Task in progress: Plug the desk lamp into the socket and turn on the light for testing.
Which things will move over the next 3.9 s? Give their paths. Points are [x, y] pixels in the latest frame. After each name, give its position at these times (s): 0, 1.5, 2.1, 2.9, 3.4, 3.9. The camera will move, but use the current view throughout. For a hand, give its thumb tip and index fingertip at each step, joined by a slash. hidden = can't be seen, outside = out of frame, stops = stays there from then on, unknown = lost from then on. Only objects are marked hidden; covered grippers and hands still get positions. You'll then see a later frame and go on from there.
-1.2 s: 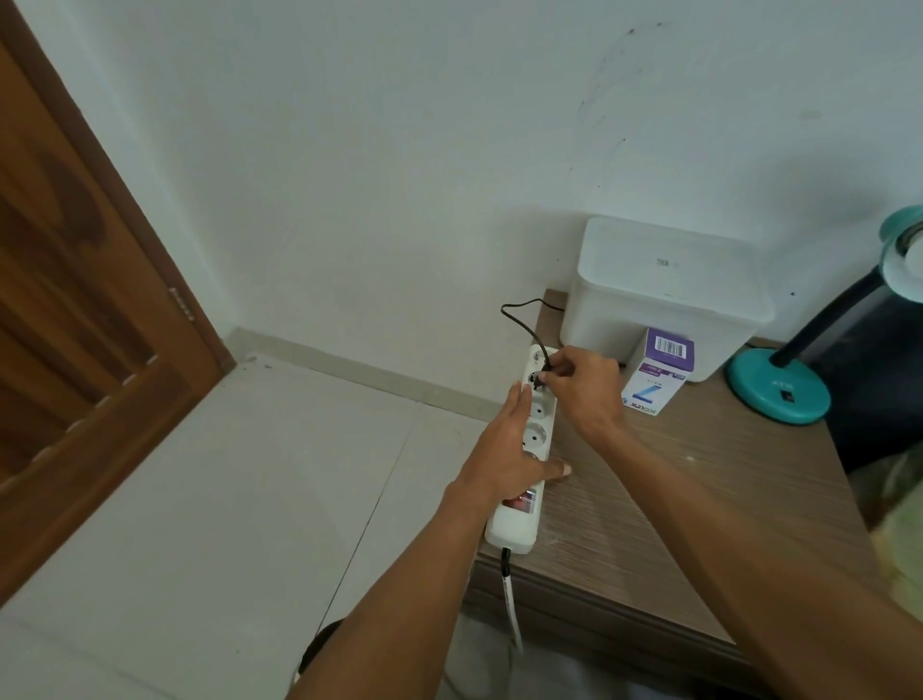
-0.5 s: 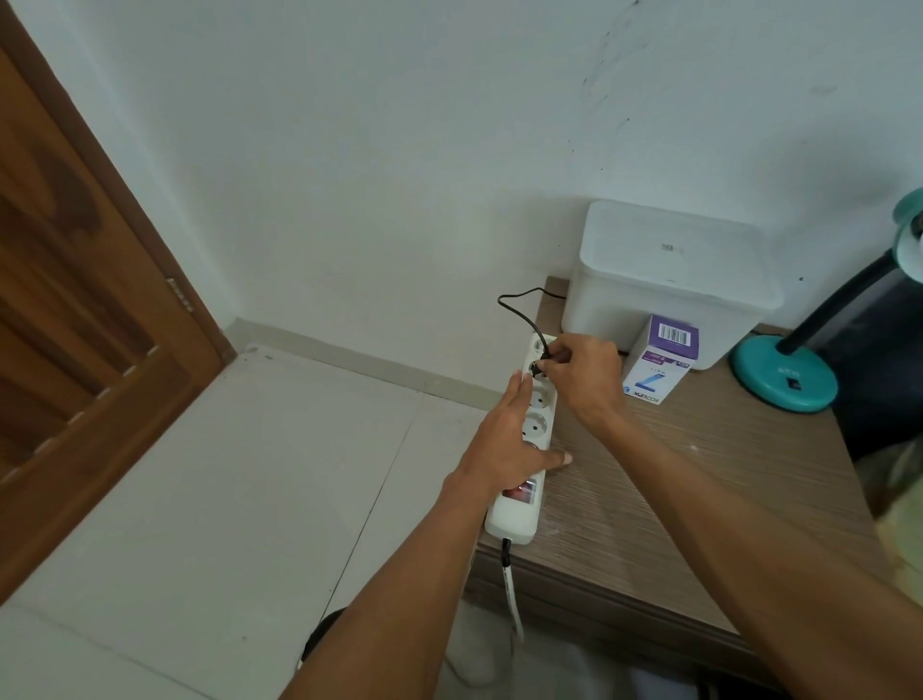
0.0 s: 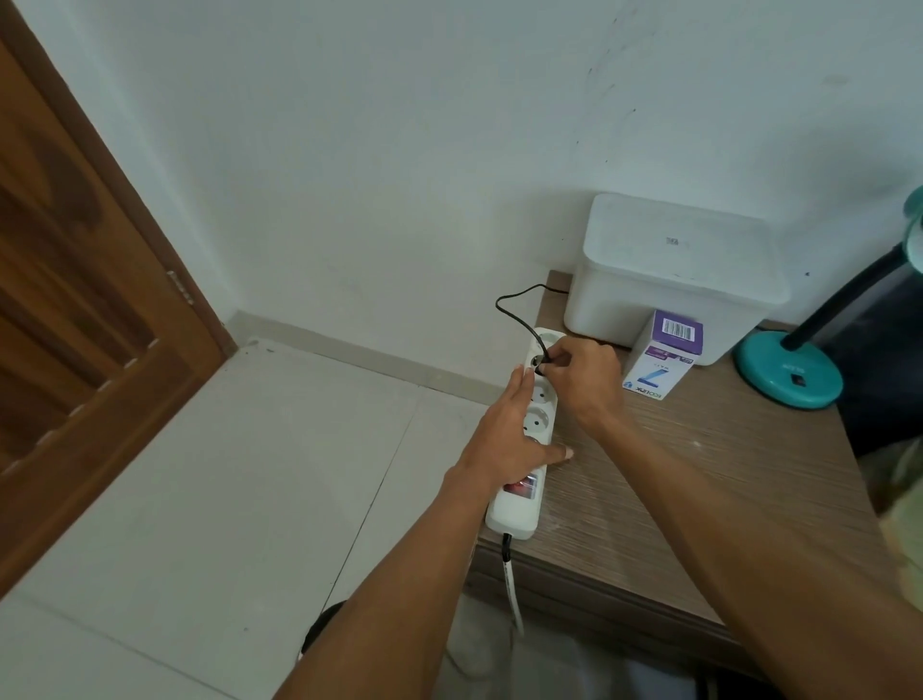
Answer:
left hand: [570, 451]/[525, 364] [809, 485]/[778, 370] stops
right hand: [543, 365]/[546, 360] [792, 417]/[819, 382] [787, 420]/[807, 380] stops

